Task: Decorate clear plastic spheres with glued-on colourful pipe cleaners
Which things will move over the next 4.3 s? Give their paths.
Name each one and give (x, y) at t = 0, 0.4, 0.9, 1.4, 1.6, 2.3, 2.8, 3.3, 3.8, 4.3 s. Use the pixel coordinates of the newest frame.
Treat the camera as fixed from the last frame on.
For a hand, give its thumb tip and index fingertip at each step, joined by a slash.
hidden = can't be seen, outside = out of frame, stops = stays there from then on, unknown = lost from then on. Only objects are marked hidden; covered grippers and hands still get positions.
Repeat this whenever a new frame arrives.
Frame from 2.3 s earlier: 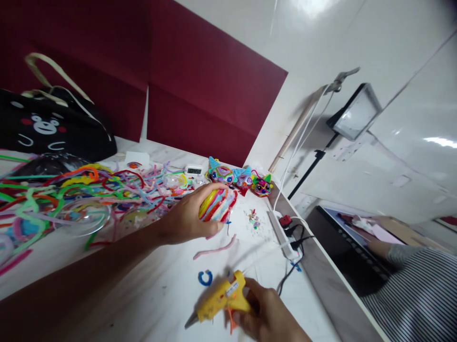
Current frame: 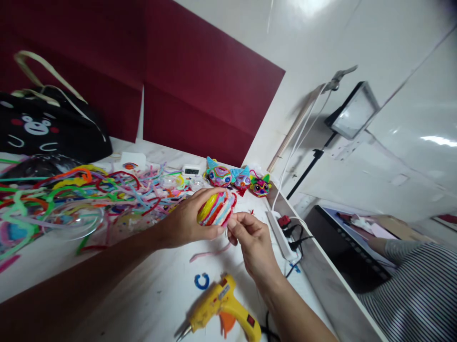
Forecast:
plastic dome wrapped in colourful pipe cleaners: (216, 209) (216, 207) (216, 209) (217, 210) (215, 208) (211, 201) stops
left hand: (218, 226)/(225, 191) (216, 224)/(225, 191) (215, 225)/(226, 192) (216, 226)/(226, 192) (215, 223)/(225, 191) (210, 217)/(219, 185) (215, 214)/(217, 184) (216, 215)/(217, 184) (213, 218)/(220, 187) (217, 216)/(220, 186)
right hand: (230, 219)/(228, 226) (229, 221)/(225, 221) (228, 221)/(226, 227) (228, 222)/(227, 229) (226, 221)/(224, 227) (221, 214)/(219, 222) (221, 211)/(217, 216) (222, 212)/(218, 217) (221, 213)/(220, 222) (223, 213)/(218, 217)

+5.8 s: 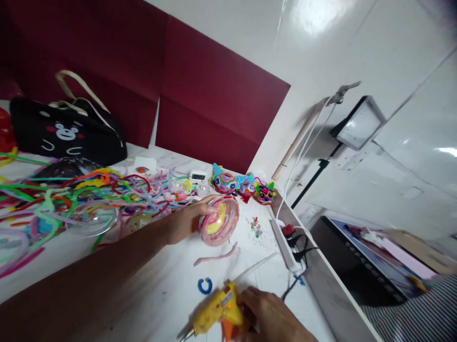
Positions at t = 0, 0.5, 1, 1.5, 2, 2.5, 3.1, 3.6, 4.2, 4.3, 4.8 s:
plastic dome wrapped in colourful pipe cleaners: (219, 220) (210, 227) (201, 235) (195, 237) (199, 247) (214, 224) (220, 228) (223, 224) (221, 219) (220, 220) (215, 218)
left hand: (216, 211)/(229, 199) (207, 204)/(224, 212) (199, 211)/(214, 220) (196, 214)/(208, 223) (203, 221)/(218, 229) (199, 211)/(211, 213) (206, 225)/(217, 220) (201, 222)/(210, 210) (212, 237)/(216, 229) (212, 237)/(214, 230) (212, 233)/(211, 224)
right hand: outside/(235, 315) (245, 332)/(241, 325) (240, 330)/(237, 324) (238, 325)/(237, 313) (215, 239)/(219, 244) (234, 227)/(233, 222) (240, 240)/(236, 219) (236, 231)/(243, 211) (233, 230)/(241, 208) (233, 232)/(239, 209) (230, 234)/(233, 211)

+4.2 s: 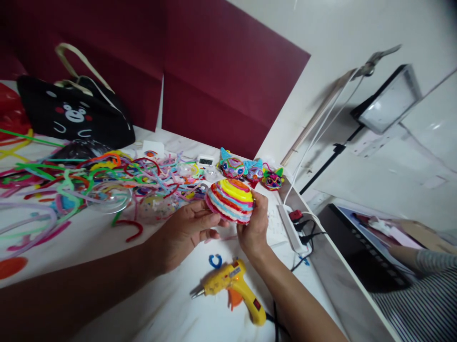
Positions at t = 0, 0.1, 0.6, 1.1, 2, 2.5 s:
plastic dome wrapped in colourful pipe cleaners: (231, 200) (229, 201) (225, 200) (224, 195) (189, 239) (187, 245)
left hand: (223, 216)/(226, 209) (223, 216)/(224, 210) (223, 213)/(221, 204) (212, 196)/(221, 189) (173, 243)/(175, 228) (166, 239)/(176, 226)
right hand: (242, 211)/(252, 190) (241, 214)/(249, 191) (239, 215)/(244, 192) (235, 214)/(243, 191) (242, 246)/(237, 225) (245, 243)/(238, 230)

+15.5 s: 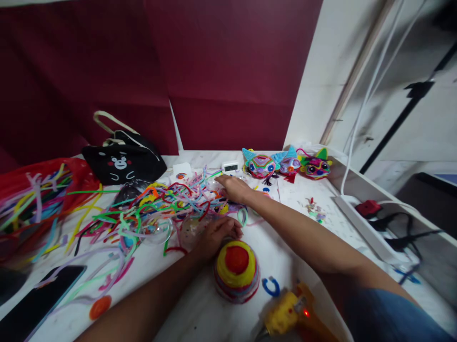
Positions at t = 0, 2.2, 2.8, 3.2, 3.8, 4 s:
yellow hot glue gun: (293, 312) (293, 312) (293, 312) (300, 309) (303, 271) (300, 268)
clear plastic container of small decorations: (193, 232) (188, 201) outside outside (345, 332) (345, 320)
left hand: (236, 223)/(241, 231) (243, 229)/(247, 236) (232, 215)/(231, 207) (233, 217)/(233, 211) (244, 259)/(250, 227) (238, 300)/(247, 237)
right hand: (222, 191)/(214, 184) (192, 195)/(188, 192) unknown

